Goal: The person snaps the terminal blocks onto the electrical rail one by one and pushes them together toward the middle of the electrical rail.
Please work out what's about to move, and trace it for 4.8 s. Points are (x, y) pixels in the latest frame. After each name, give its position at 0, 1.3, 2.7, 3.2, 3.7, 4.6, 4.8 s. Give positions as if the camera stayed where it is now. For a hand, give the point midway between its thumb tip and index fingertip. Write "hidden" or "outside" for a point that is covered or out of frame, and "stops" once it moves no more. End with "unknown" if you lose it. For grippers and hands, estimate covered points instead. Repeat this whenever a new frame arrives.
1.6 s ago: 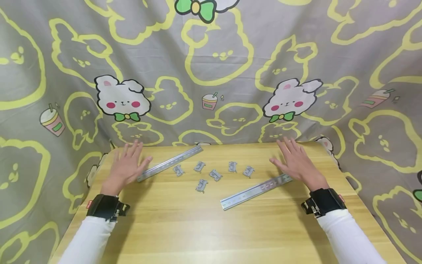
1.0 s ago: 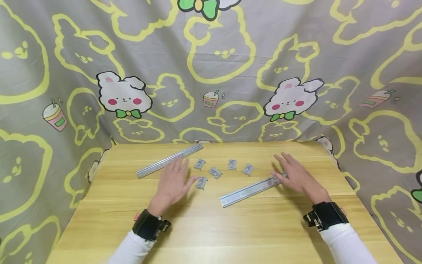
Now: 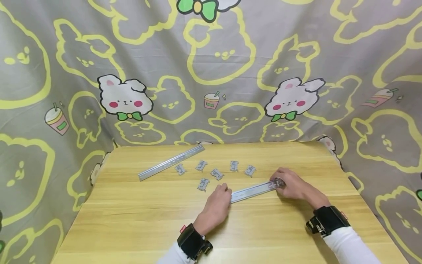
silver metal DIN rail: (254, 191) (215, 190) (215, 188) stops
gray terminal block: (217, 175) (217, 175) (225, 170) (249, 175) (254, 181) stops
left hand: (228, 202) (185, 193) (184, 191) stops
right hand: (275, 186) (242, 192) (225, 171) (249, 176) (255, 183) stops

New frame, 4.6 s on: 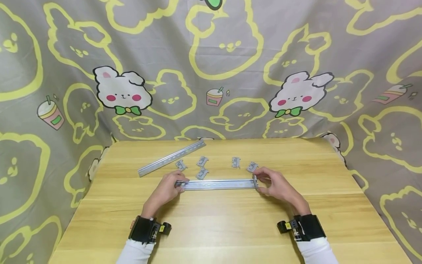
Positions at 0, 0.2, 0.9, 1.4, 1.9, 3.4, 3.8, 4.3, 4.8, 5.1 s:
gray terminal block: (255, 182) (255, 182) (244, 182) (231, 182) (219, 182) hidden hidden hidden (214, 181) (214, 181)
gray terminal block: (202, 174) (202, 174) (202, 174) (202, 174) (202, 174) hidden hidden (210, 164) (235, 170) (250, 173)
right hand: (257, 184) (256, 184) (245, 184) (231, 185) (220, 185) (198, 176) (200, 173) (207, 166) (234, 173) (249, 172)

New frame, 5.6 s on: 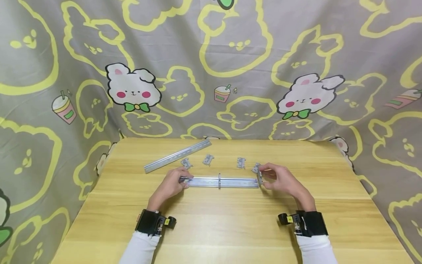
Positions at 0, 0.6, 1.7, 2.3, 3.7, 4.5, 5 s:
gray terminal block: (260, 178) (260, 180) (239, 181) (226, 181) (222, 181) stops
gray terminal block: (256, 169) (256, 169) (256, 169) (256, 169) (258, 169) (261, 171) (260, 181)
right hand: (262, 178) (262, 182) (241, 182) (227, 182) (257, 166) (260, 171) (263, 182)

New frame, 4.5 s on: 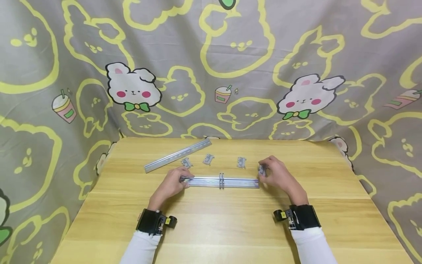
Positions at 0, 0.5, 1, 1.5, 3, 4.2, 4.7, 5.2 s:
silver metal DIN rail: (220, 183) (220, 183) (220, 183) (220, 183) (220, 183) (220, 178) (220, 174) (220, 173)
gray terminal block: (220, 180) (220, 180) (220, 180) (220, 180) (220, 180) (220, 176) (220, 172) (220, 172)
gray terminal block: (223, 180) (223, 180) (223, 180) (223, 180) (223, 180) (222, 176) (221, 172) (222, 172)
gray terminal block: (262, 171) (261, 181) (259, 182) (251, 181) (223, 181) (223, 176) (223, 172) (223, 172)
left hand: (191, 183) (191, 184) (191, 183) (191, 183) (191, 183) (192, 179) (193, 175) (193, 173)
right hand: (261, 171) (263, 182) (261, 184) (253, 183) (223, 182) (248, 181) (248, 176) (248, 176)

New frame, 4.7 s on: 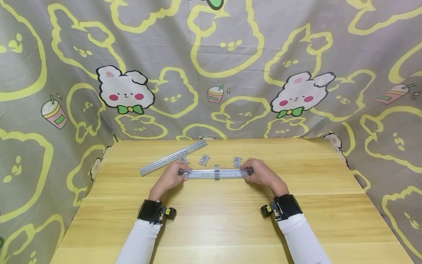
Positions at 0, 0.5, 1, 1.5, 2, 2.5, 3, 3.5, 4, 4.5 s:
silver metal DIN rail: (173, 158) (173, 158) (173, 158) (178, 154) (176, 155) (175, 154) (184, 153) (211, 175) (218, 191) (216, 188)
left hand: (189, 176) (189, 174) (181, 168) (163, 161) (158, 164) (155, 164) (164, 163) (188, 181) (195, 194) (195, 191)
right hand: (243, 175) (243, 175) (229, 157) (205, 147) (197, 147) (195, 147) (208, 149) (239, 173) (247, 192) (244, 191)

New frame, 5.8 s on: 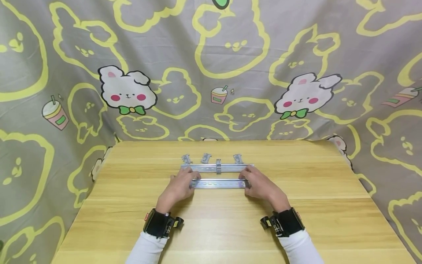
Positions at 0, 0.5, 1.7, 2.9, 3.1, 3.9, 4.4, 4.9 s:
gray terminal block: (238, 158) (238, 158) (237, 150) (259, 180) (257, 184) (253, 182) (244, 182) (228, 181)
right hand: (244, 187) (242, 179) (237, 151) (261, 181) (260, 183) (256, 183) (247, 183) (232, 183)

